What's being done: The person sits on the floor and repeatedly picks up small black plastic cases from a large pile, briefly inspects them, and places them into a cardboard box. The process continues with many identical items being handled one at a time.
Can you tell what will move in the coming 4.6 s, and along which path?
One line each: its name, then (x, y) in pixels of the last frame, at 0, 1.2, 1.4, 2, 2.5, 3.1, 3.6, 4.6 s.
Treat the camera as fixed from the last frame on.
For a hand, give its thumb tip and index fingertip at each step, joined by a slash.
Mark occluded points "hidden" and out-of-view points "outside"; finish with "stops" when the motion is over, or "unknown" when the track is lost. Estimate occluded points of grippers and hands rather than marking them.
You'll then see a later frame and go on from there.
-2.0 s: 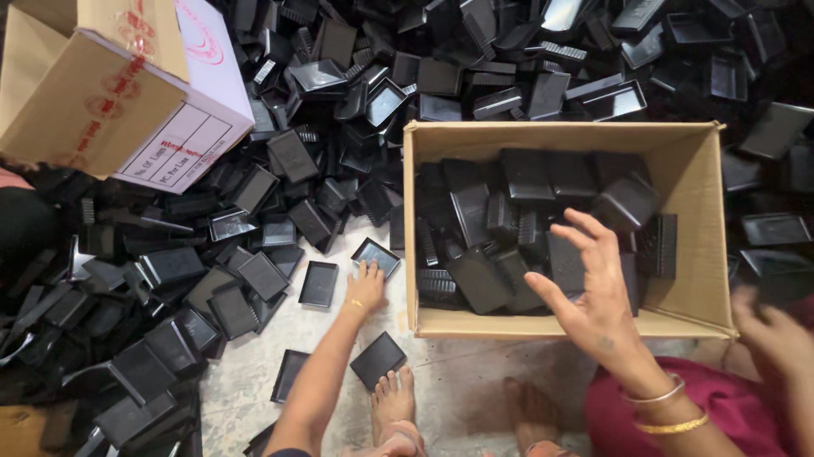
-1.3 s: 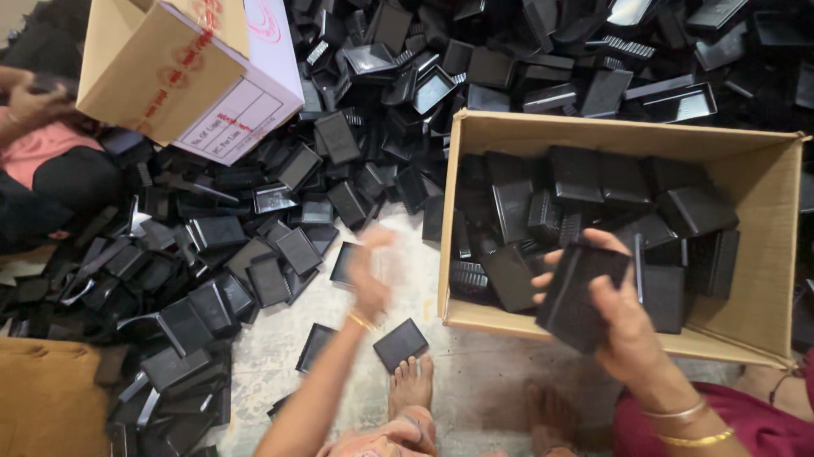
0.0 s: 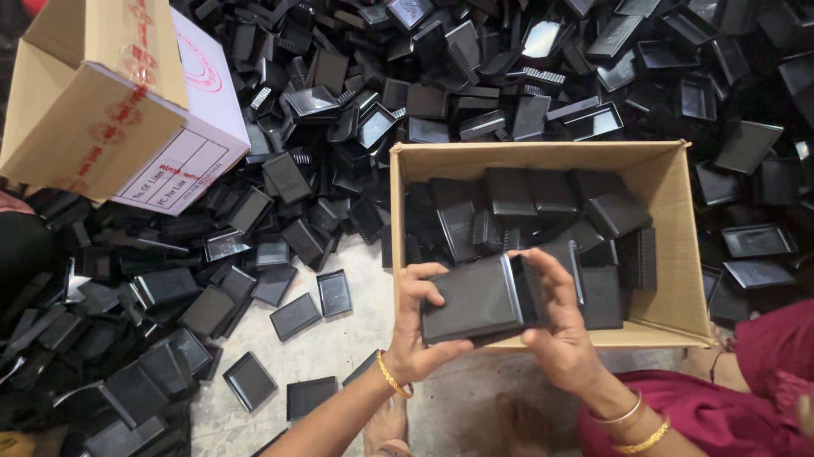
black plastic case half: (509, 302) (569, 237) (558, 243) stops
black plastic case lid: (471, 300) (569, 237) (558, 243) stops
black plastic case half: hidden hidden (360, 220) (331, 249) (539, 310) (549, 323) (548, 326) (519, 315)
left hand: (467, 345)/(437, 296) (335, 225)/(336, 212) (365, 236)/(379, 214) (327, 282)/(331, 283) (385, 277)/(378, 248) (266, 301)/(237, 274) (251, 314)/(232, 286) (305, 271)/(284, 260)
right hand: (518, 335)/(531, 253) (545, 282)/(604, 219) (547, 309)/(572, 253) (521, 317)/(506, 277) (600, 275)/(549, 249) (595, 282)/(551, 263) (589, 287)/(549, 269) (552, 307)/(538, 265)

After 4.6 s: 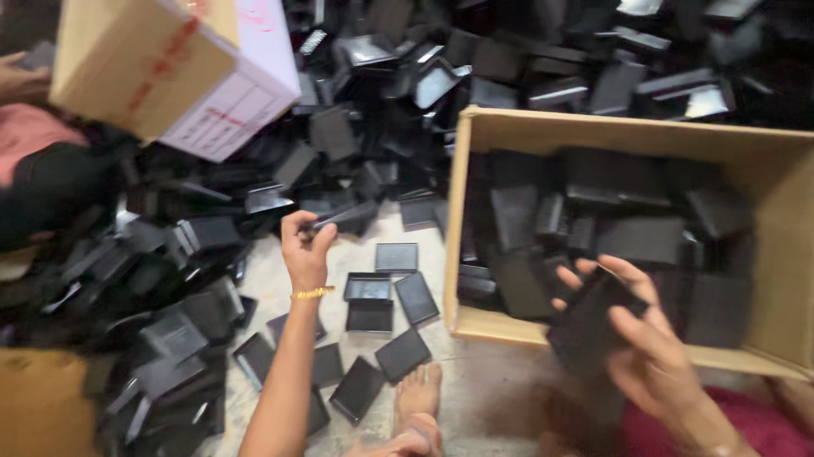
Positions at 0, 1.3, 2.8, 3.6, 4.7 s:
black plastic case half: (595, 320) (573, 319) (577, 224) stops
black plastic case lid: (341, 221) (573, 313) (577, 224) stops
black plastic case half: hidden hidden (600, 322) (592, 323) (560, 331)
black plastic case lid: hidden hidden hidden (362, 278) (543, 316)
left hand: (345, 233)/(325, 220) (502, 323)/(523, 288) (338, 247)/(317, 222) (354, 252)/(360, 252) (512, 374)/(533, 363)
right hand: (619, 310)/(604, 260) (574, 326)/(583, 285) (608, 342)/(630, 280) (638, 323)/(607, 263) (607, 305)/(555, 272)

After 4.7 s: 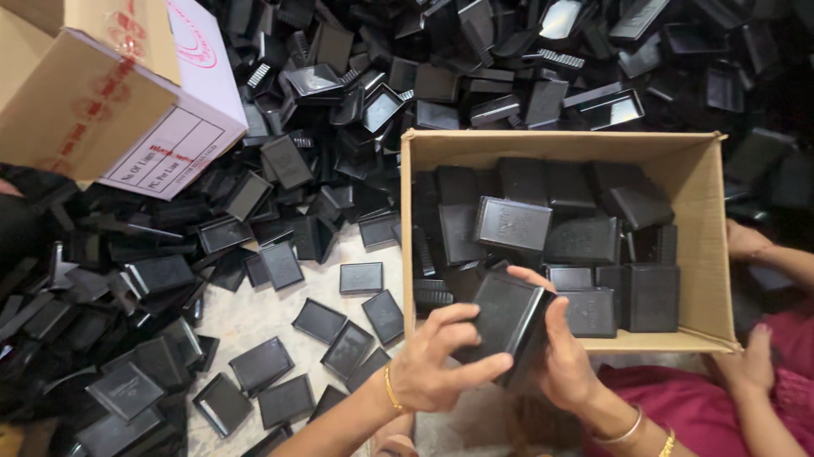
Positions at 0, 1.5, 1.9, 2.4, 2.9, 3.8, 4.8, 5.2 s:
black plastic case half: (519, 333) (593, 188) (569, 186) stops
black plastic case lid: (502, 320) (593, 188) (569, 186) stops
black plastic case half: (319, 321) (319, 321) (320, 281) (539, 302) (537, 299) (513, 308) (539, 271) (519, 299)
black plastic case lid: hidden hidden hidden hidden (326, 270) (498, 303) (539, 271) (519, 299)
left hand: (479, 381)/(496, 367) (331, 289)/(300, 266) (321, 281)/(326, 271) (373, 286)/(368, 257) (317, 278)/(317, 264) (487, 353)/(486, 288) (338, 212)/(331, 194) (358, 256)/(346, 238)
right hand: (558, 302)/(511, 277) (557, 283)/(603, 228) (533, 307)/(535, 269) (548, 311)/(548, 245) (566, 274)/(545, 246) (525, 324)/(533, 254) (568, 272)/(629, 211) (558, 301)/(565, 266)

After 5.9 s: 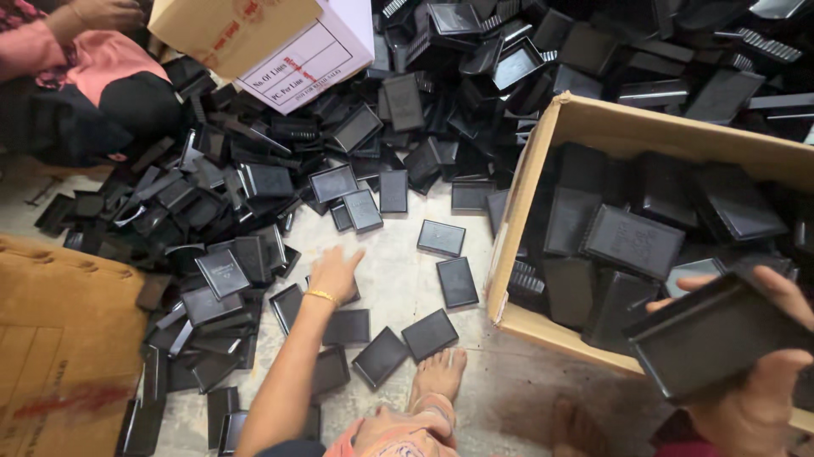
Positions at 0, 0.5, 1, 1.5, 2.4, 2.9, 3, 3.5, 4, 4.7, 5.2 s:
black plastic case half: (715, 336) (613, 316) (597, 336) (605, 326) outside stops
black plastic case lid: (333, 287) (451, 210) (578, 325) (606, 319) outside outside outside outside outside outside hidden
black plastic case half: hidden (364, 265) (364, 265) (364, 265) (362, 254) (626, 312) (667, 317) (642, 327) (602, 327) (665, 283) (557, 174)
black plastic case lid: (430, 335) (430, 335) (430, 335) (430, 335) (430, 335) (430, 335) (430, 335) (425, 262) (573, 327) (665, 283) (557, 174)
black plastic case half: (289, 308) (289, 308) (289, 308) (289, 308) (289, 308) (289, 308) (289, 308) (289, 308) (289, 308) (289, 308) (301, 296)
left hand: (351, 280)/(367, 249) (451, 242)/(424, 209) (546, 370)/(544, 312) (560, 370)/(588, 309) (384, 261)/(358, 223) (522, 310)/(524, 256) (474, 276)/(465, 242) (433, 265)/(420, 239) (570, 363)/(589, 294) (520, 310)/(525, 264) (336, 301)/(306, 290)
right hand: (795, 361)/(751, 289) (643, 342)/(661, 265) (597, 400)/(666, 281) (623, 374)/(692, 271) (648, 319)/(722, 269) (592, 369)/(659, 280) (626, 366)/(696, 279) (665, 327)/(676, 286) (597, 369)/(655, 291) (684, 308)/(717, 279) (656, 311)/(732, 260)

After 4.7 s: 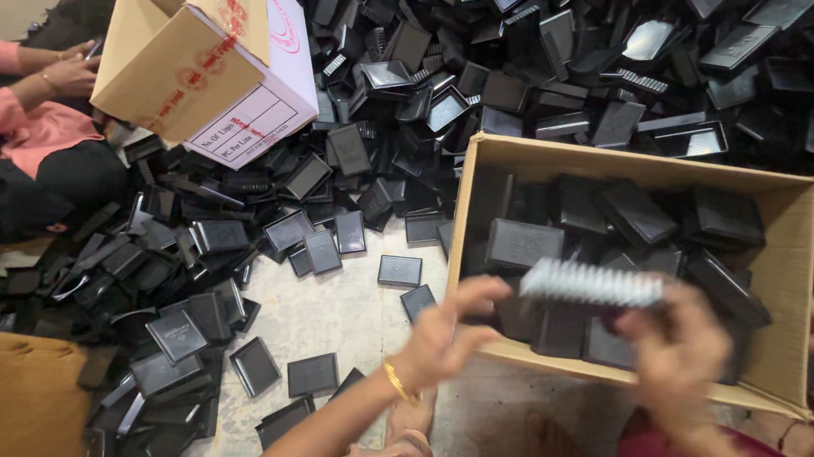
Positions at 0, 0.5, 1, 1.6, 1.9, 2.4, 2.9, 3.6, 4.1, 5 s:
black plastic case half: (593, 287) (488, 200) (488, 200) (488, 200) (488, 200) (488, 200) (488, 200) (488, 200) (488, 200) hidden
black plastic case lid: (593, 287) (488, 191) stops
black plastic case half: (254, 366) (266, 350) (399, 272) (651, 333) (636, 330) (634, 329) (588, 341) (572, 349) (578, 346) (586, 244)
black plastic case lid: (418, 303) (418, 303) (418, 303) (418, 303) (418, 303) (424, 311) (438, 256) (550, 345) (576, 341) (586, 244)
black plastic case half: (399, 270) (399, 270) (399, 270) (399, 270) (404, 272) (380, 271) stops
left hand: (477, 330)/(475, 286) (304, 350)/(271, 343) (423, 312)/(411, 289) (389, 262)/(389, 251) (401, 283)/(416, 256) (422, 307)/(429, 268) (430, 315)/(418, 258) (528, 409)/(542, 421) (534, 399)/(539, 346) (382, 282)/(386, 246)
right hand: (617, 308)/(638, 278) (594, 313)/(645, 259) (565, 357)/(591, 284) (689, 354)/(705, 285) (674, 347)/(691, 283) (666, 345)/(682, 285) (634, 331)/(597, 284) (581, 408)/(567, 321) (605, 355)/(598, 288) (593, 328)/(639, 280)

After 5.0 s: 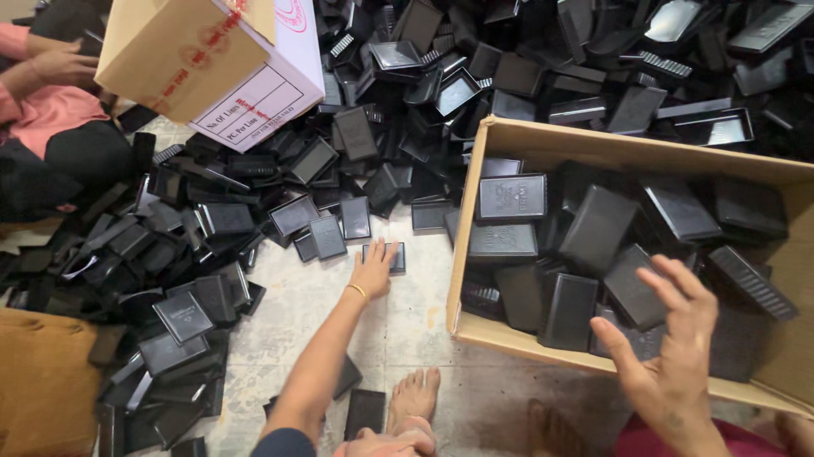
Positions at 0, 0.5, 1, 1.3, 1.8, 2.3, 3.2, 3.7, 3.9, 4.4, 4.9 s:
black plastic case half: (385, 258) (477, 301) (580, 326) (579, 324) (581, 345) (541, 339) (557, 330) (609, 233) stops
black plastic case lid: hidden hidden hidden hidden (277, 278) (506, 338) (555, 322) (609, 233) stops
black plastic case half: hidden hidden hidden (289, 290) (354, 286) stops
black plastic case half: hidden hidden hidden hidden hidden (256, 288) (256, 288) (256, 288) (256, 286) (380, 256) (601, 316)
left hand: (387, 269)/(392, 233) (479, 325)/(447, 247) (316, 275)/(285, 257) (332, 299)/(309, 282) (311, 273)/(284, 259) (490, 384)/(505, 323) (502, 343)/(512, 320) (336, 242)/(321, 229) (263, 272)/(222, 259) (420, 281)/(361, 231) (319, 267)/(311, 238)
right hand: (601, 321)/(652, 273) (532, 375)/(561, 291) (583, 360)/(632, 296) (576, 359)/(648, 287) (599, 363)/(615, 294) (563, 381)/(575, 294) (597, 343)/(603, 285) (647, 306)/(660, 272) (630, 330)/(657, 287) (574, 354)/(587, 292) (612, 347)/(670, 280)

